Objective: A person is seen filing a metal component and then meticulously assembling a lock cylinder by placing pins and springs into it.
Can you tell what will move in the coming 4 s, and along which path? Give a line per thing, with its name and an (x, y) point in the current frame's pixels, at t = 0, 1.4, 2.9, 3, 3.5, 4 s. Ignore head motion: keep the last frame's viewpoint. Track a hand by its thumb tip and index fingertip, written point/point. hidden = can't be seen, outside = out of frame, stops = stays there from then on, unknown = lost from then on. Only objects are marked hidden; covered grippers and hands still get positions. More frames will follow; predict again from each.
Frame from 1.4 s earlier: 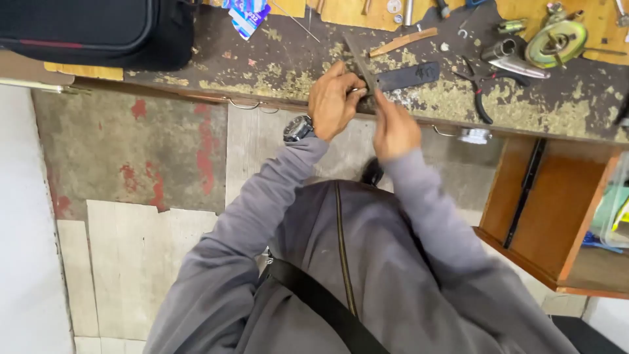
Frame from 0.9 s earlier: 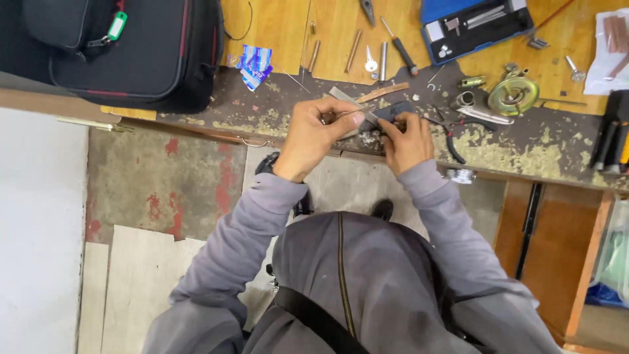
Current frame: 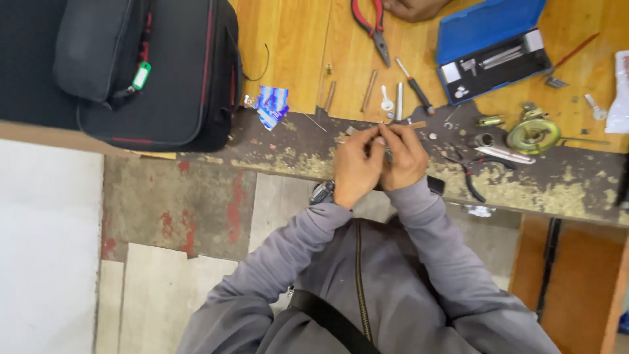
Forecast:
silver key: (381, 141) (454, 117) (480, 145) (481, 144) (482, 148) (510, 139)
brass lock cylinder plug: (329, 69) (424, 118) (464, 149) (464, 147) (465, 150) (490, 150)
left hand: (382, 138)/(382, 130) (427, 126)/(432, 111) (468, 160)/(470, 127) (468, 159)/(468, 124) (471, 164)/(471, 132) (486, 159)/(495, 139)
right hand: (379, 137)/(381, 126) (467, 122)/(473, 108) (477, 152)/(490, 138) (479, 154)/(491, 135) (475, 155)/(490, 134) (501, 141)/(511, 121)

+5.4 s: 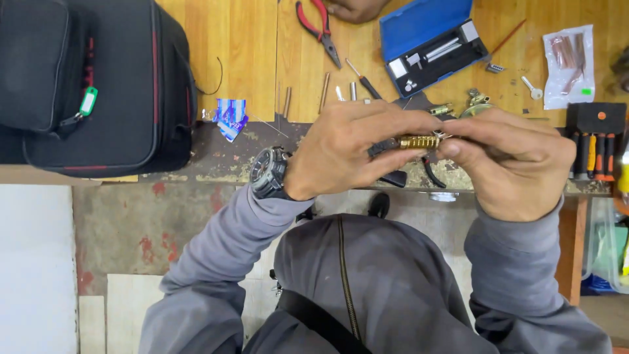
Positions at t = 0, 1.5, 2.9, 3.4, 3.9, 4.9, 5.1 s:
flat metal file with black handle: (383, 175) (383, 175) (311, 177) (322, 185) (321, 173) (312, 178) (313, 182)
silver key: (442, 137) (398, 137) (314, 173) (317, 174) (318, 169) stops
brass lock cylinder plug: (418, 143) (260, 68) hidden hidden hidden hidden hidden
flat dark strip with worn end: (354, 149) (354, 149) (333, 168) (336, 166) (335, 156) stops
left hand: (425, 153)/(434, 123) (314, 92)/(315, 94) (313, 176)/(321, 173) (314, 176)/(322, 173) (315, 175)/(322, 173) (312, 169)/(323, 167) (308, 166)/(319, 164)
right hand: (436, 144)/(447, 122) (401, 141)/(406, 130) (342, 181)/(340, 164) (349, 199)/(346, 184) (349, 183)/(349, 169) (344, 187)/(339, 172) (346, 195)/(342, 179)

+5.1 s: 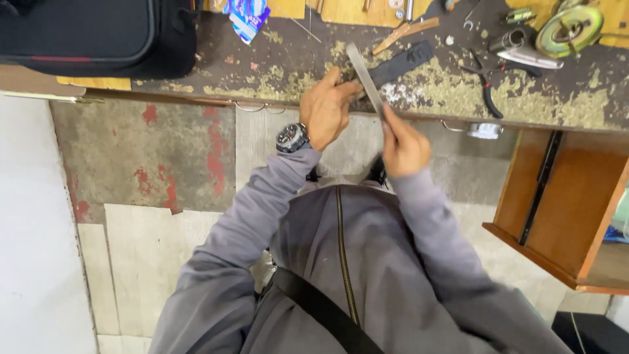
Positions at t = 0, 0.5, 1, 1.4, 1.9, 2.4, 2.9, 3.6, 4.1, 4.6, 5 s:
flat metal file with black handle: (375, 97) (413, 102) (415, 115) (457, 211) (447, 175) (442, 181) (486, 175) (491, 176) (393, 104) (365, 84) (365, 87)
silver key: (354, 89) (352, 87) (352, 73) (354, 86) (351, 82) (335, 91) (338, 90) (353, 88) (352, 92) stops
flat dark strip with worn end: (392, 68) (386, 72) (386, 72) (386, 72) (386, 72) (386, 72) (386, 72) (390, 82) (396, 78) stops
left hand: (347, 89)/(360, 87) (350, 91)/(356, 86) (352, 81)/(358, 66) (360, 97)/(364, 80) (356, 90)/(359, 79) (334, 98)/(337, 90) (336, 96)/(338, 87) (348, 91)/(353, 89) (354, 95)/(355, 90) (357, 91)/(356, 90) (359, 90)/(356, 90)
right hand: (387, 126)/(387, 107) (417, 126)/(401, 107) (412, 150)/(407, 117) (458, 224)/(452, 218) (440, 183)/(435, 181) (426, 191)/(431, 195) (468, 208)/(468, 181) (485, 188)/(477, 194) (402, 132)/(399, 110) (380, 104)/(373, 82) (382, 107)/(376, 84)

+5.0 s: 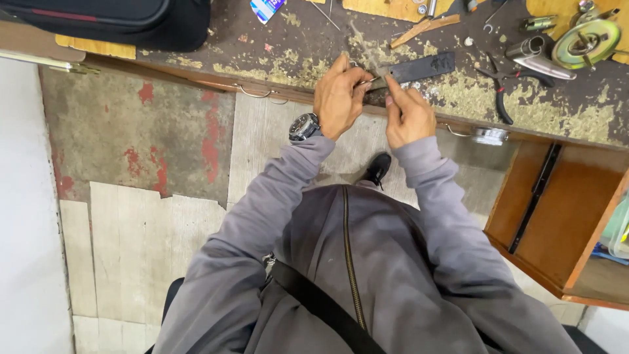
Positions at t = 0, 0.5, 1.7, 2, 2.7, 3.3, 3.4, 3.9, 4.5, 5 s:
flat metal file with black handle: (378, 77) (391, 71) (385, 74) (392, 100) (380, 75) (393, 78) (386, 78) (408, 42) (394, 93) (389, 98)
right hand: (393, 99)/(388, 75) (403, 88)/(399, 68) (393, 97)/(392, 68) (403, 127)/(403, 104) (393, 97)/(386, 73) (402, 105)/(401, 80) (399, 101)/(393, 77) (407, 85)/(406, 60) (403, 114)/(402, 92) (400, 127)/(394, 104)

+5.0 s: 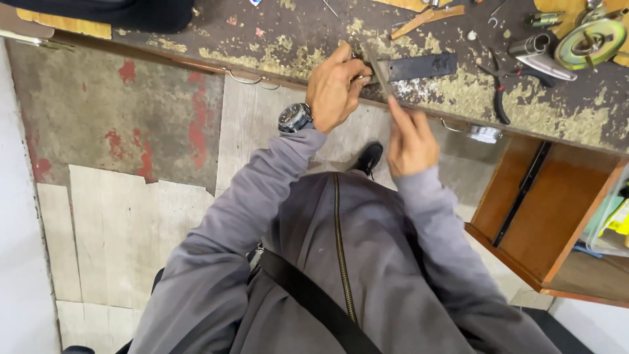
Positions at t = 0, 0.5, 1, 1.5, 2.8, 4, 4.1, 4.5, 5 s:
flat metal file with black handle: (387, 93) (387, 70) (392, 115) (376, 72) (404, 67) (410, 83) stops
silver key: (364, 77) (366, 75) (361, 77) (361, 77) (427, 46) (465, 64) (478, 78) (481, 117) (468, 109)
left hand: (367, 72)/(365, 74) (366, 74)/(362, 78) (367, 77)/(361, 77) (365, 72)/(361, 76) (445, 59)/(437, 37) outside outside outside outside
right hand: (397, 124)/(392, 100) (399, 97)/(396, 70) (403, 144)/(398, 121) (390, 103)/(384, 79) (408, 89)/(417, 68) (482, 68)/(483, 61) (492, 83)/(499, 73) (493, 121)/(496, 112) (480, 110)/(478, 104)

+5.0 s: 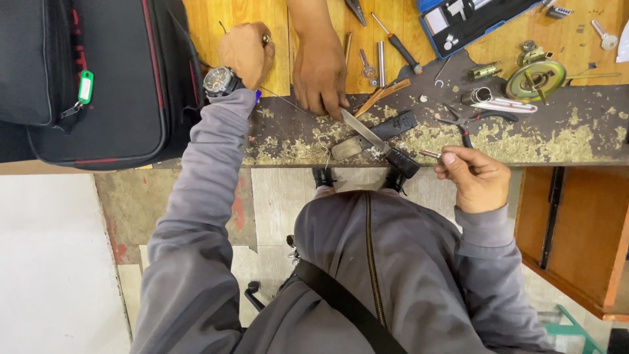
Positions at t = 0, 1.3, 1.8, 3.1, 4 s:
silver key: (436, 155) (397, 127) (405, 120) (477, 94) (545, 83)
brass lock cylinder plug: (266, 39) (348, 116) (366, 115) (481, 97) (540, 101)
left hand: (267, 43)/(263, 42) (355, 124)/(354, 104) (373, 123)/(370, 105) (469, 111)/(474, 88) (527, 117)/(546, 57)
right hand: (447, 155)/(445, 149) (411, 128)/(410, 116) (421, 121)/(420, 111) (491, 79)/(517, 73) (532, 98)/(576, 61)

